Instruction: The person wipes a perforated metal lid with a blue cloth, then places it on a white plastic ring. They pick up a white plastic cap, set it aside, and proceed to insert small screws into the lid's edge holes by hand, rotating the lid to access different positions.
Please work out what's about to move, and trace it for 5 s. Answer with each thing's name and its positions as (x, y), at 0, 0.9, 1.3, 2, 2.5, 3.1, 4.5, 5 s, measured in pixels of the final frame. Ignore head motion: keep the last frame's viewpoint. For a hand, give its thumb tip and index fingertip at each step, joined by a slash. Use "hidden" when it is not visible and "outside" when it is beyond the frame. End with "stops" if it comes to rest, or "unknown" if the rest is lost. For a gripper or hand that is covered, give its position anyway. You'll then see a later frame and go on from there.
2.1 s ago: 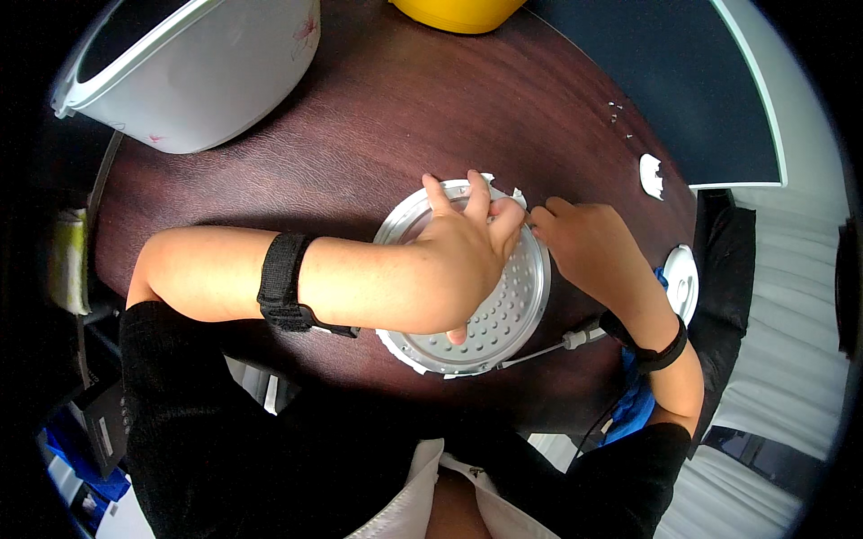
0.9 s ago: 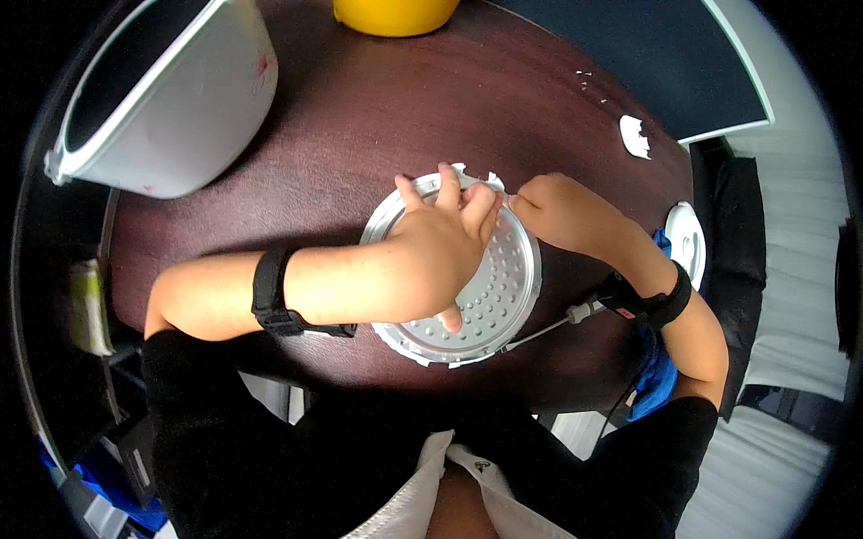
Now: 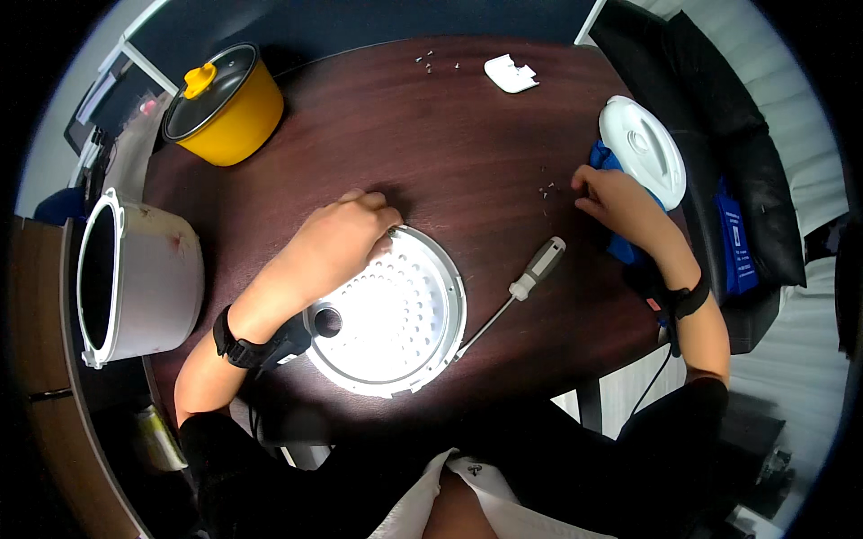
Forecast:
perforated metal lid with white plastic ring: (386, 311) (339, 284) (319, 288) (373, 258) (373, 226) (363, 178) (375, 176) (382, 180)
small dark screw: hidden hidden hidden (410, 179) (418, 150) (382, 153) (397, 157) (442, 95)
left hand: (387, 246)/(394, 222) (312, 227)/(319, 181) (300, 243)/(291, 211) (314, 214)/(321, 225) (340, 179)/(344, 169) (353, 191)/(327, 133) (385, 242)/(355, 135) (373, 238)/(363, 145)
right hand: (584, 200)/(585, 190) (545, 160)/(555, 160) (449, 195)/(457, 193) (411, 184)/(412, 192) (420, 152)/(425, 145) (385, 161)/(393, 150) (391, 176)/(399, 155) (435, 103)/(444, 93)

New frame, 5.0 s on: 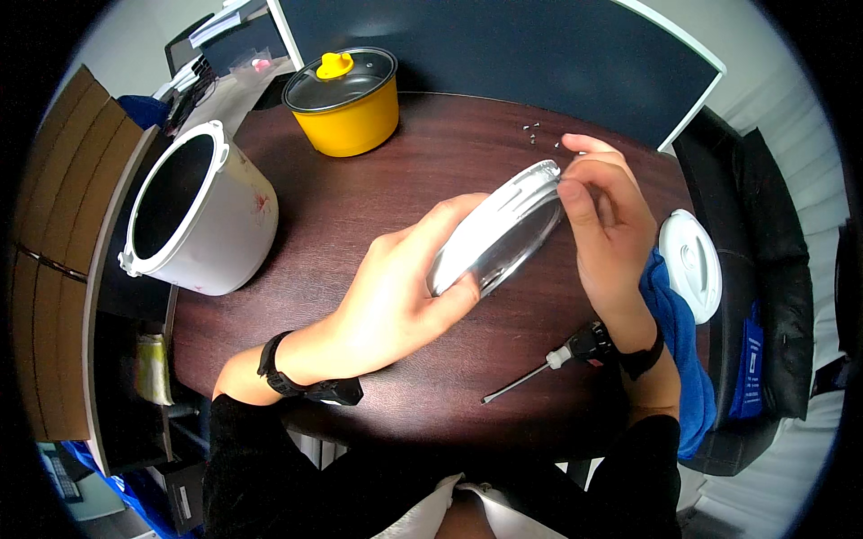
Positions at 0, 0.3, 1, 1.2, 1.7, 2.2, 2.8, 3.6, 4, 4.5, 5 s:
perforated metal lid with white plastic ring: (496, 232) (498, 234) (494, 224) (493, 221) (494, 213) (487, 211) (488, 208) (487, 209) (490, 213) (488, 208) (478, 205)
small dark screw: (560, 181) (554, 169) hidden hidden hidden (539, 173) (539, 177) (536, 171) stops
left hand: (471, 275)/(490, 197) (469, 271)/(480, 201) (455, 249)/(445, 205) (454, 247)/(442, 203) (441, 247)/(437, 193) (444, 253)/(437, 192) (452, 260)/(447, 203) (454, 263)/(446, 210) (457, 269)/(452, 218) (453, 266)/(450, 186) (436, 262)/(438, 164)
right hand: (553, 185)/(561, 179) (550, 174)/(553, 171) (559, 150)/(562, 151) (556, 150)/(559, 151) (570, 141)/(572, 142) (537, 182)/(553, 174) (540, 184)/(548, 177) (537, 180)/(546, 175) (540, 180)/(547, 184) (531, 178)/(532, 180) (532, 177)/(522, 170)

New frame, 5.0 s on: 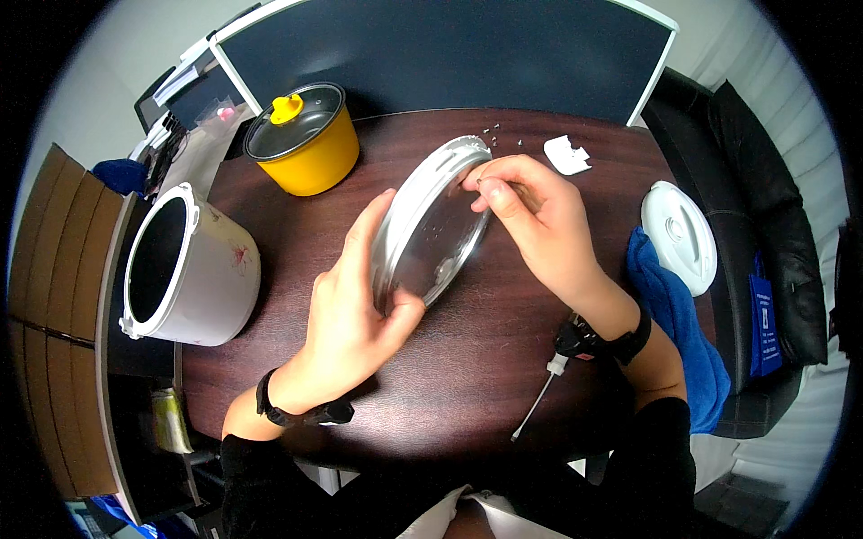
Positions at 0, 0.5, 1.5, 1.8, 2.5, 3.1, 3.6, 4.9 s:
perforated metal lid with white plastic ring: (431, 226) (441, 226) (452, 222) (456, 223) (455, 224) (456, 224) (460, 223) (443, 225)
small dark screw: (479, 181) (472, 191) (485, 194) (489, 196) (490, 196) (490, 197) hidden hidden
left hand: (403, 289)/(384, 194) (411, 276)/(394, 200) (420, 284)/(404, 205) (421, 288)/(409, 210) (425, 288)/(407, 206) (423, 286)/(409, 206) (429, 290)/(423, 213) (408, 307)/(424, 252)
right hand: (480, 187)/(472, 182) (470, 195)/(467, 190) (481, 197)/(491, 199) (488, 190)/(489, 201) (487, 202)/(489, 200) (486, 209)/(496, 209) (484, 211)/(498, 212) (504, 199)/(501, 244)

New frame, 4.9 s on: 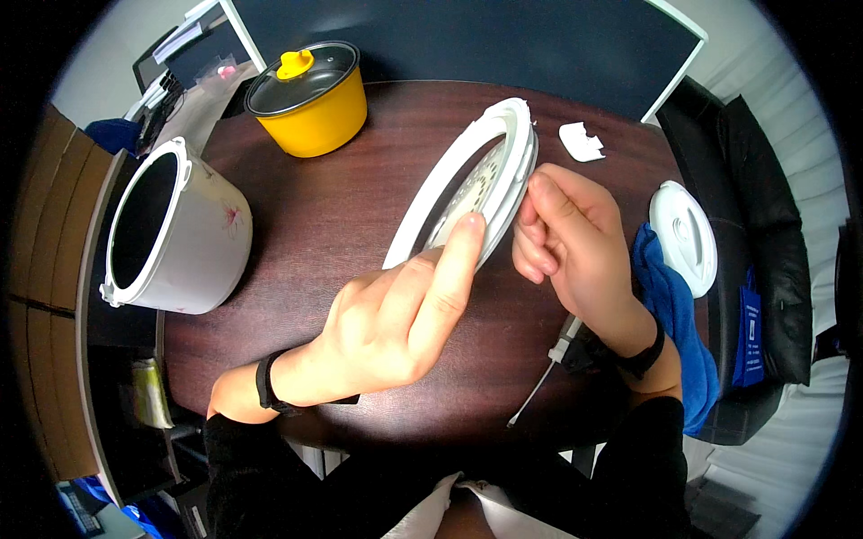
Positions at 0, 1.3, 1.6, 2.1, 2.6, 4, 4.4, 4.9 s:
perforated metal lid with white plastic ring: (468, 195) (474, 223) (476, 233) (458, 188) (473, 199) (475, 203) (473, 198) (465, 198)
left hand: (418, 282)/(450, 222) (461, 273)/(423, 196) (452, 267)/(413, 217) (386, 182)/(369, 169) (410, 209)/(400, 186) (403, 198)/(402, 190) (415, 216)/(393, 166) (388, 197)/(377, 160)
right hand: (539, 175)/(529, 222) (499, 230)/(552, 175) (487, 249)/(538, 189) (535, 154)/(552, 136) (519, 157)/(547, 145) (530, 148)/(552, 120) (532, 148)/(557, 125) (536, 143)/(549, 120)

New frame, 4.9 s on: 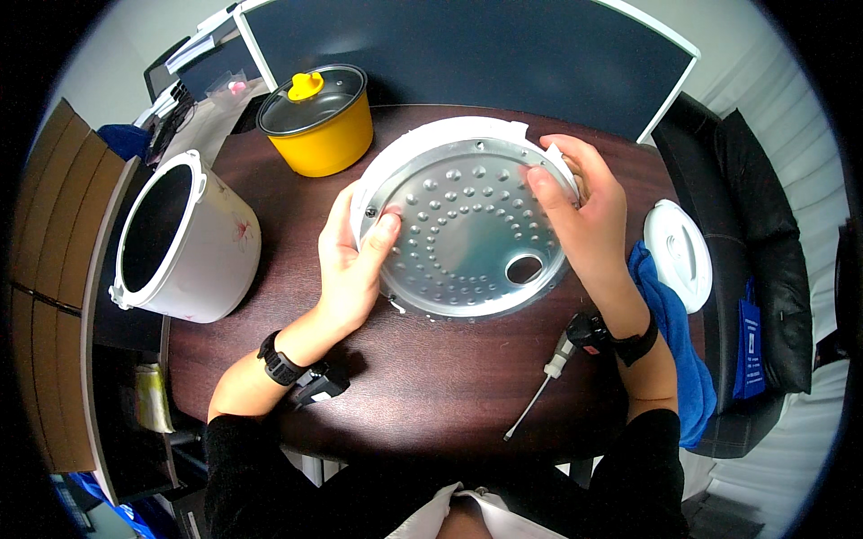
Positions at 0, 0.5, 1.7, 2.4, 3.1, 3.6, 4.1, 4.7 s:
small dark screw: hidden hidden hidden hidden (593, 274) (589, 278) (526, 183) (529, 183)
left hand: (393, 218)/(383, 183) (393, 216)/(381, 181) (388, 215)/(382, 197) (409, 226)/(392, 170) (421, 232)/(406, 175) (426, 233)/(416, 177) (428, 242)/(418, 188) (434, 264)/(425, 177)
right hand: (530, 167)/(543, 145) (530, 174)/(533, 184) (532, 178)/(542, 201) (554, 144)/(537, 178) (603, 263)/(603, 257) (600, 279)/(603, 274) (532, 194)/(540, 187) (530, 192)/(539, 184)

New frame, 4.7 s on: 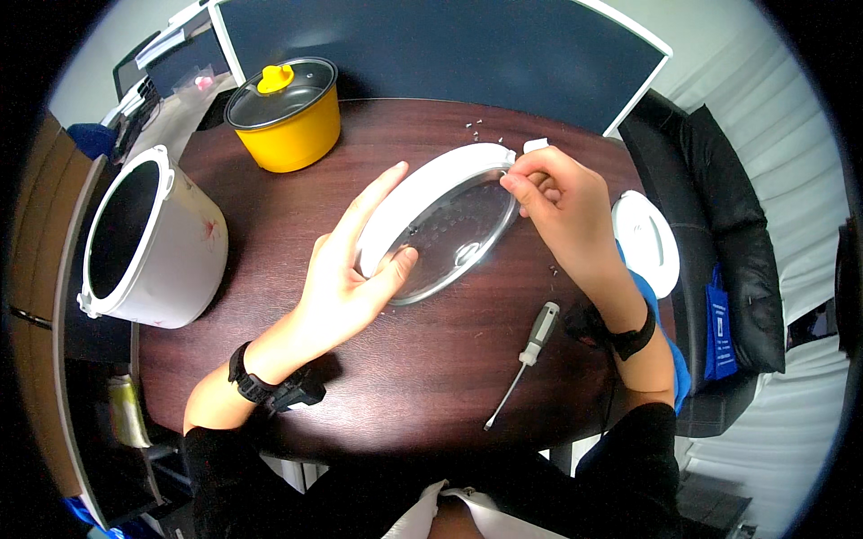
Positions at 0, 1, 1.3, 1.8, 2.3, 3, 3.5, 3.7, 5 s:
left hand: (410, 256)/(400, 168) (410, 259)/(406, 183) (407, 256)/(409, 180) (409, 261)/(408, 183) (415, 269)/(412, 189) (418, 266)/(419, 186) (421, 270)/(418, 190) (418, 265)/(417, 181) (401, 245)/(415, 166)
right hand: (504, 182)/(512, 175) (509, 181)/(511, 177) (509, 180)/(512, 180) (505, 181)/(513, 182) (506, 173)/(506, 189) (512, 183)/(520, 185) (513, 171)/(508, 201) (512, 174)/(506, 196) (518, 179)/(512, 150)

